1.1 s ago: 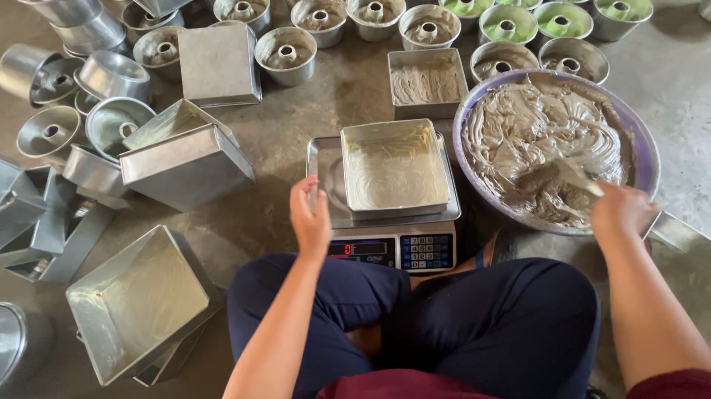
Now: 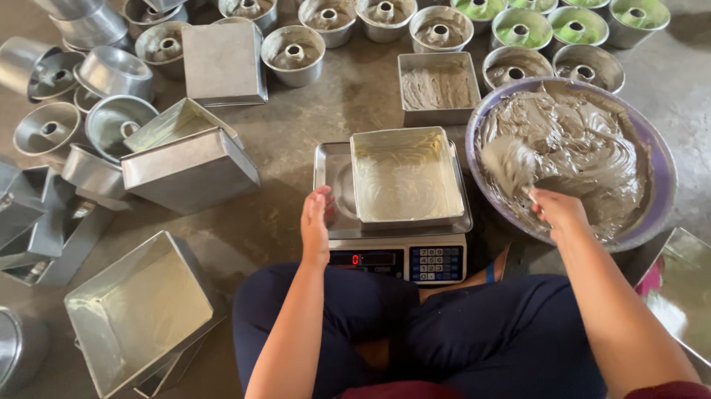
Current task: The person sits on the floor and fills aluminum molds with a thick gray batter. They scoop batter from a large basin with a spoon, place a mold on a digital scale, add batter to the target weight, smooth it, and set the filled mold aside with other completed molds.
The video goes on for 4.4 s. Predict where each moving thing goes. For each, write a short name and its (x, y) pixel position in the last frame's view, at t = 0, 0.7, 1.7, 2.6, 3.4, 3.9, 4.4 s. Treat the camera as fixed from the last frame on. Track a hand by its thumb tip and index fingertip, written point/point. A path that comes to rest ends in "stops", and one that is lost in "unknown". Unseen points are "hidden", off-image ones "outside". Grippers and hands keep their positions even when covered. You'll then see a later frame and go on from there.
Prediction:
batter-coated spoon with pale handle: (518, 175) (415, 171) (563, 221) (535, 161) (493, 134) (580, 196) (548, 219)
right hand: (532, 189)/(529, 190) (443, 195)/(441, 186) (589, 222)/(581, 215) (538, 174)/(537, 169) (502, 165)/(498, 158) (627, 224)/(606, 209) (566, 222)/(567, 222)

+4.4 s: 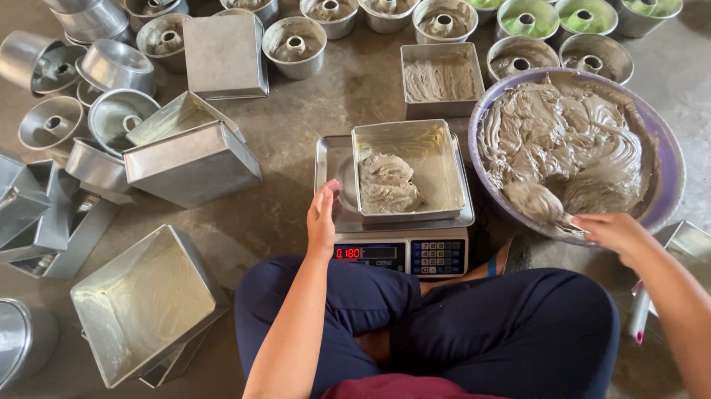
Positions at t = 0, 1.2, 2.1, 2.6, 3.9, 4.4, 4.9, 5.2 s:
batter-coated spoon with pale handle: (552, 213) (554, 112) (581, 171) (523, 186) (620, 173) (560, 211) (551, 159) (497, 134)
right hand: (570, 216)/(571, 216) (554, 164)/(553, 155) (619, 172)/(608, 175) (538, 198)/(541, 199) (640, 212)/(637, 190) (578, 210)/(571, 207) (561, 180)/(555, 176) (503, 179)/(503, 157)

